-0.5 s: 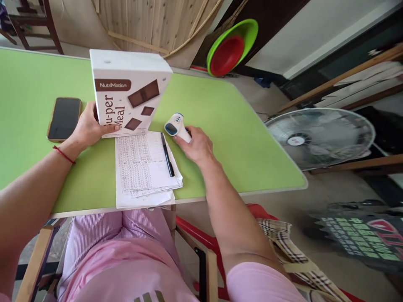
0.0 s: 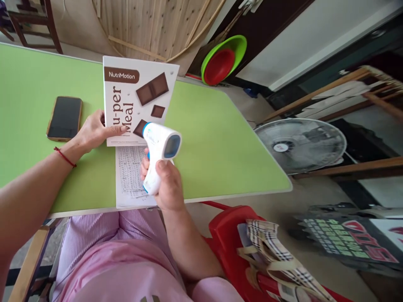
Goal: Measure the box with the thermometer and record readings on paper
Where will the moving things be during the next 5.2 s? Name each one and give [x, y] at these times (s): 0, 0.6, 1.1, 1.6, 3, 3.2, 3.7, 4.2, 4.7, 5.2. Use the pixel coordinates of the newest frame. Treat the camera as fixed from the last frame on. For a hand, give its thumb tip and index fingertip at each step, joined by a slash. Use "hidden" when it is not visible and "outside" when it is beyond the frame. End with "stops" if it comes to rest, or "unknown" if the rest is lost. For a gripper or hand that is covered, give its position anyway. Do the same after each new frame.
white and blue infrared thermometer: [159, 151] [147, 152] [146, 153] [185, 141] [181, 139] stops
black pen: [167, 160] [167, 160] [167, 160] [167, 160] [176, 149] [178, 147] [177, 162] stops
left hand: [132, 132]/[122, 122] [130, 136]/[126, 121] [128, 137]/[122, 121] [124, 133]/[113, 113] [77, 90]/[60, 102] [99, 98]/[70, 109] [137, 145]/[125, 155] [126, 142]/[118, 148] stops
right hand: [154, 160]/[143, 159] [140, 158]/[135, 164] [140, 159]/[137, 166] [177, 148]/[167, 153] [178, 146]/[168, 139] [171, 154]/[174, 138] [167, 154]/[161, 152] [164, 154]/[160, 155] stops

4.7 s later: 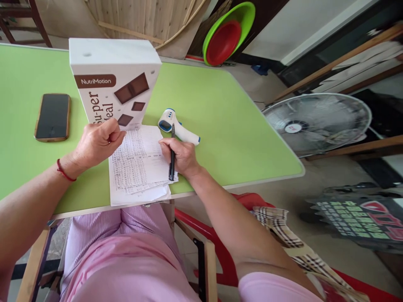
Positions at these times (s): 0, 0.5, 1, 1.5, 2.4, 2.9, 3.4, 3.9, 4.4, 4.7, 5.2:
black pen: [173, 154] [173, 154] [172, 154] [172, 154] [172, 154] [173, 153] [173, 154] [173, 154] [179, 152] [207, 152] [189, 165]
left hand: [116, 135]/[106, 142] [115, 135]/[107, 140] [107, 129]/[123, 130] [116, 130]/[127, 130] [119, 132]/[112, 144] [126, 135]/[112, 140] [142, 152]/[110, 149] [131, 143]/[138, 133] [135, 148]/[129, 148] [136, 160]/[137, 148] [130, 157]/[129, 156]
right hand: [160, 144]/[155, 147] [160, 144]/[155, 147] [161, 144]/[155, 145] [161, 143]/[155, 146] [161, 145]/[156, 146] [161, 144]/[156, 147] [161, 144]/[157, 147] [161, 144]/[157, 145] [166, 142]/[160, 139] [196, 137]/[172, 129] [157, 160]/[157, 159]

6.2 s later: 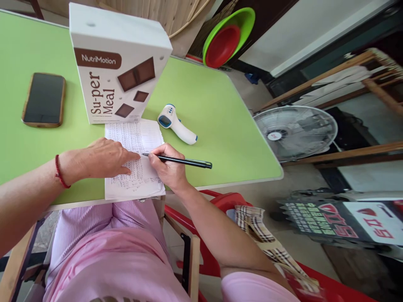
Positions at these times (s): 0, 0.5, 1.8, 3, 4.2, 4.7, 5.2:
black pen: [178, 159] [178, 161] [180, 159] [182, 158] [182, 158] [177, 171] [150, 179]
right hand: [150, 154]/[151, 158] [151, 156]/[152, 160] [152, 155]/[155, 158] [154, 154]/[157, 158] [154, 153]/[156, 157] [160, 153]/[155, 149] [127, 190]/[132, 168]

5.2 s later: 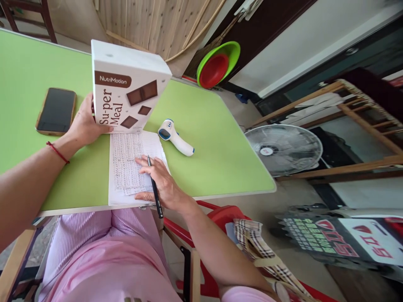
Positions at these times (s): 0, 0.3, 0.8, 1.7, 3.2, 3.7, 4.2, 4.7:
white NutriMotion meal box: [128, 89] [120, 72] [135, 84] [135, 98] hidden [126, 84] stops
white and blue infrared thermometer: [174, 138] [174, 138] [174, 138] [174, 138] [173, 136] [148, 135] [144, 136] [142, 138]
black pen: [155, 187] [152, 177] [182, 156] [148, 171] [137, 163] stops
stack of handwritten record sheets: [136, 169] [134, 159] [127, 159] stops
left hand: [115, 128]/[104, 100] [115, 118]/[93, 91] [118, 125]/[108, 99] [116, 134]/[108, 105] unknown
right hand: [131, 198]/[135, 177] [128, 186]/[134, 167] [170, 144]/[169, 139] [135, 166]/[136, 159] [166, 139]/[170, 138] [140, 141]/[142, 148] [135, 140]/[138, 148] [131, 141]/[137, 149]

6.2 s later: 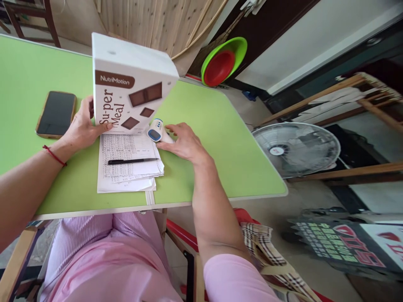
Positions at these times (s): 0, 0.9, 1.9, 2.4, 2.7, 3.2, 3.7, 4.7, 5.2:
black pen: [133, 161] [170, 152] [169, 154] [169, 153] [169, 154] [169, 153] [172, 153] [169, 153] [179, 157]
left hand: [116, 126]/[103, 104] [120, 149]/[108, 94] [117, 152]/[113, 102] [118, 152]/[114, 101] [117, 152]/[112, 100] [117, 152]/[111, 99] [117, 150]/[108, 97] [119, 151]/[111, 102] [120, 153]/[107, 101]
right hand: [154, 143]/[161, 135] [143, 150]/[147, 149] [140, 155]/[145, 157] [142, 154]/[146, 156] [141, 155]/[146, 157] [142, 153]/[147, 156] [144, 153]/[149, 155] [144, 153]/[148, 155] [153, 148]/[152, 149]

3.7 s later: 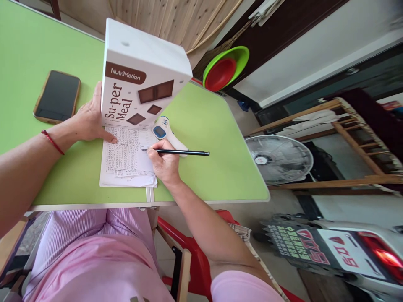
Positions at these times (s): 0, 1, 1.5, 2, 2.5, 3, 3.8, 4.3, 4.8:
white NutriMotion meal box: [144, 79] [144, 79] [144, 79] [141, 82] [135, 74] [141, 81] [137, 83] [140, 82] hidden
white and blue infrared thermometer: [167, 134] [167, 134] [167, 134] [166, 133] [177, 132] [144, 137] [143, 139] [152, 140] [170, 132]
black pen: [176, 152] [174, 151] [186, 157] [151, 194] stops
left hand: [120, 143]/[114, 85] [121, 145]/[117, 91] [123, 146]/[114, 89] [121, 122]/[114, 88] [126, 107]/[114, 102] [126, 110]/[115, 109] [125, 114]/[114, 108] [126, 116]/[116, 109] unknown
right hand: [148, 149]/[152, 152] [147, 149]/[151, 152] [158, 145]/[157, 146] [168, 145]/[166, 131] [170, 145]/[156, 139] [135, 144]/[133, 147] [137, 143]/[133, 145] [139, 149]/[140, 149] [164, 140]/[173, 130]

